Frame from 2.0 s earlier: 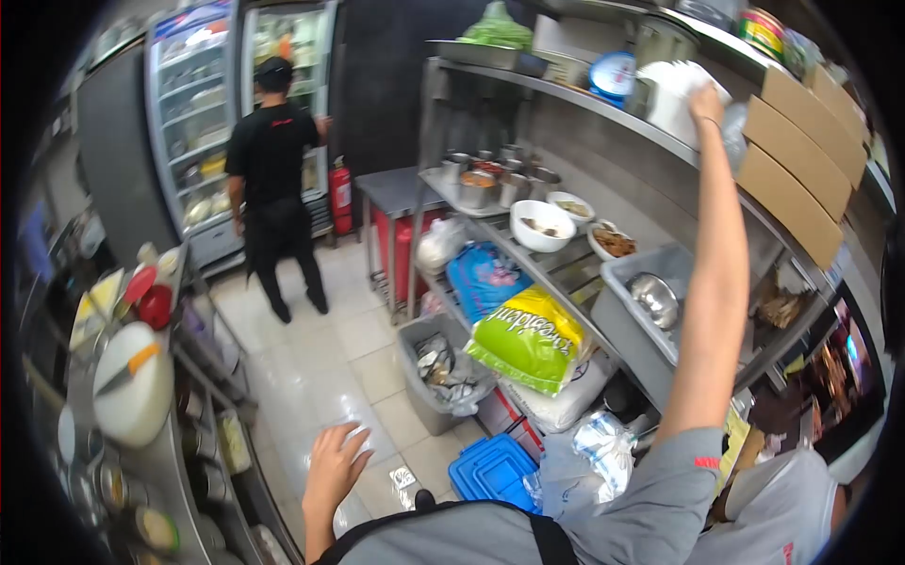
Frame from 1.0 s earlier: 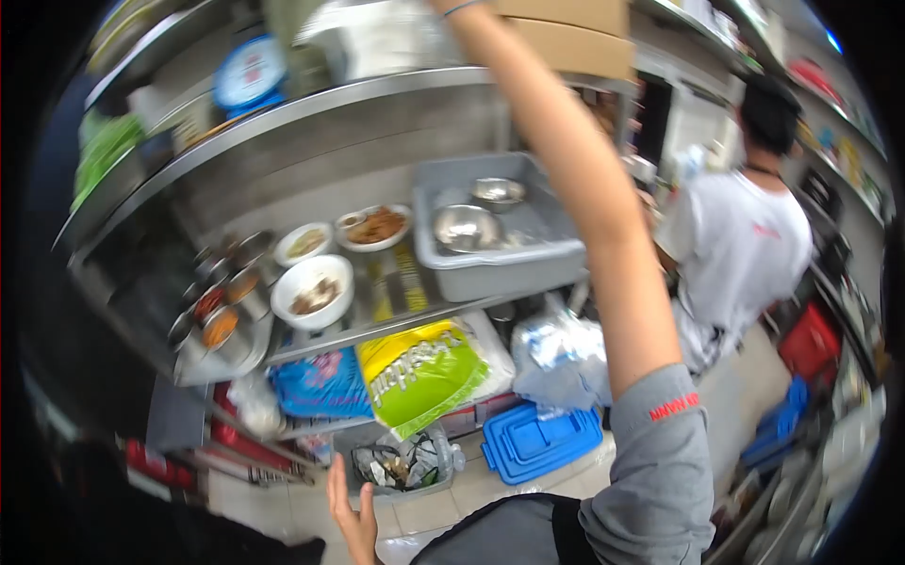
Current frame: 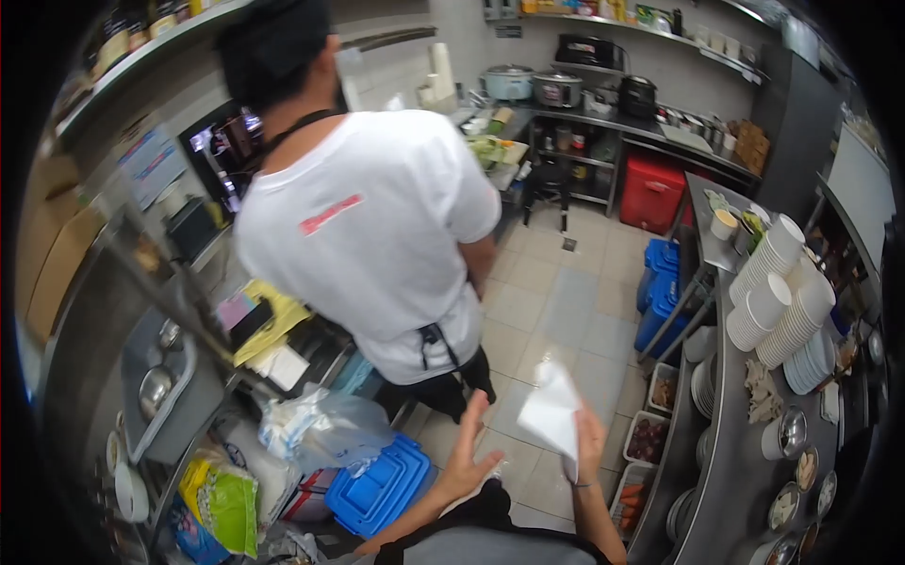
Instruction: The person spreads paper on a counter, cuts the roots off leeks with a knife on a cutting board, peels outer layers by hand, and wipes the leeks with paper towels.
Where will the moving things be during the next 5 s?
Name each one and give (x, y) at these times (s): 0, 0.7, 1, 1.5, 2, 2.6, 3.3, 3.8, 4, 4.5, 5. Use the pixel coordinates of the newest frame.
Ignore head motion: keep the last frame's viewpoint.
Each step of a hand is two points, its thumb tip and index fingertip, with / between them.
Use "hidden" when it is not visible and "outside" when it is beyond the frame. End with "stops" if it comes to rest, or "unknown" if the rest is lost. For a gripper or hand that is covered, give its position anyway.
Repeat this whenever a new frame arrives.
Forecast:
white paper towel: (552, 408) (641, 236) (623, 175) (518, 139) (490, 124) (502, 105) (455, 127) (459, 125) (470, 108) (472, 103) (472, 98)
long peeled leek: hidden hidden hidden (454, 163) (454, 163) (452, 162) (448, 160) (454, 160) (451, 163) (456, 144) (392, 221)
left hand: (511, 454)/(488, 399) (640, 263)/(642, 236) (619, 206)/(616, 190) (522, 142)/(514, 136) (491, 131)/(490, 126) (453, 149)/(446, 145) (453, 133)/(453, 138) (456, 136)/(459, 142) (454, 141)/(458, 146) (456, 122)/(458, 126) (407, 179)/(396, 178)
right hand: (571, 412)/(563, 389) (654, 241)/(635, 238) (636, 176)/(621, 175) (528, 142)/(518, 145) (501, 126)/(496, 129) (508, 101)/(502, 103) (447, 132)/(450, 134) (461, 121)/(466, 124) (469, 106)/(472, 111) (471, 100)/(470, 101) (476, 89)/(477, 98)

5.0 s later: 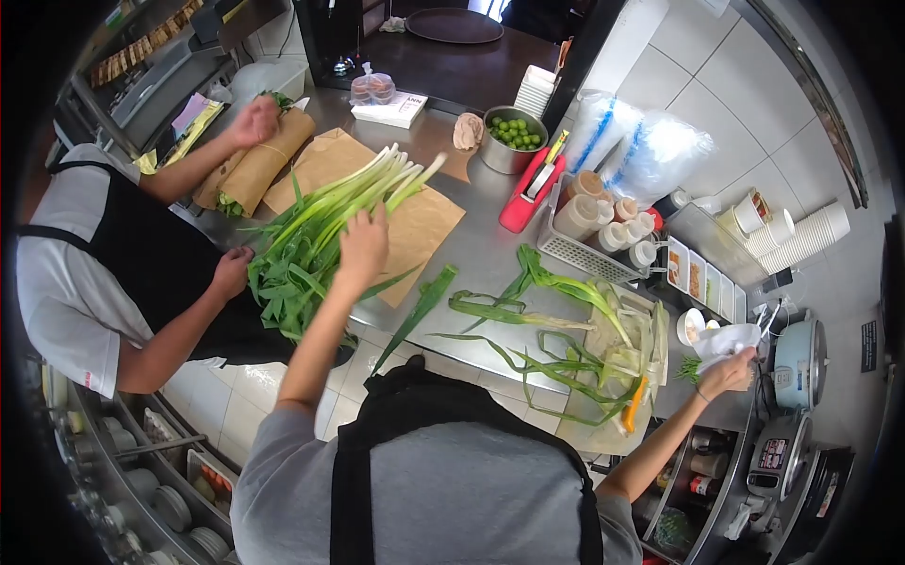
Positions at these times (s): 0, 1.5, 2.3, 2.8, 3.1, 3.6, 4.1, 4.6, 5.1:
white paper towel: (725, 343) (462, 223) (563, 232) (540, 215) (470, 200) (402, 166) (375, 156) (343, 164) (378, 145)
long peeled leek: (371, 222) (395, 250) (386, 230) stops
leek with dark green leaves: hidden hidden (343, 193) (327, 190) (329, 188) (323, 183) (331, 190) (321, 186) (326, 180)
left hand: (380, 229)/(378, 204) (400, 265)/(398, 243) (363, 229)/(353, 219) (340, 201)/(332, 195) (344, 200)/(343, 198) (326, 187)/(324, 180) (347, 197)/(338, 191) (340, 192)/(334, 184) (342, 188)/(339, 180)
right hand: (750, 354)/(729, 357) (448, 226)/(467, 228) (577, 220)/(580, 226) (559, 208)/(561, 207) (484, 191)/(488, 188) (416, 156)/(414, 167) (384, 149)/(388, 155) (334, 170)/(347, 172) (372, 135)/(388, 142)

